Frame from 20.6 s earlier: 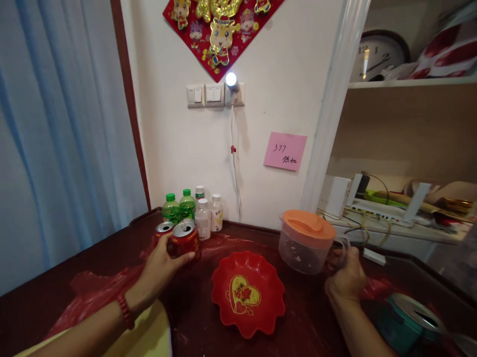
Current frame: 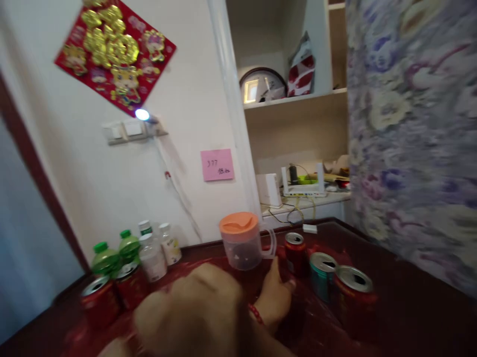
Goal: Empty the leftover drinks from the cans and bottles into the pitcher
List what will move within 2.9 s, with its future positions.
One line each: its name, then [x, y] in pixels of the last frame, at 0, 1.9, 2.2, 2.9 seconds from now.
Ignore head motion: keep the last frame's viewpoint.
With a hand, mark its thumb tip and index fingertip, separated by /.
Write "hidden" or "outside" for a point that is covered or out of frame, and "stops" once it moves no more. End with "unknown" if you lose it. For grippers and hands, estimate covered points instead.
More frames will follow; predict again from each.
red drink can: [101, 301] [140, 264] [169, 264] [169, 282]

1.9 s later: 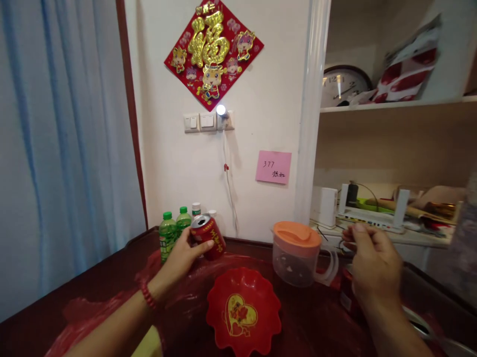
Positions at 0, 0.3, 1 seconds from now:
red drink can: [208, 238] [229, 247] [226, 262]
left hand: [213, 239]/[204, 226] [238, 249]/[228, 233] [236, 265]/[228, 254]
right hand: [353, 225]/[348, 229] [330, 235]/[327, 239] [333, 252]/[332, 264]

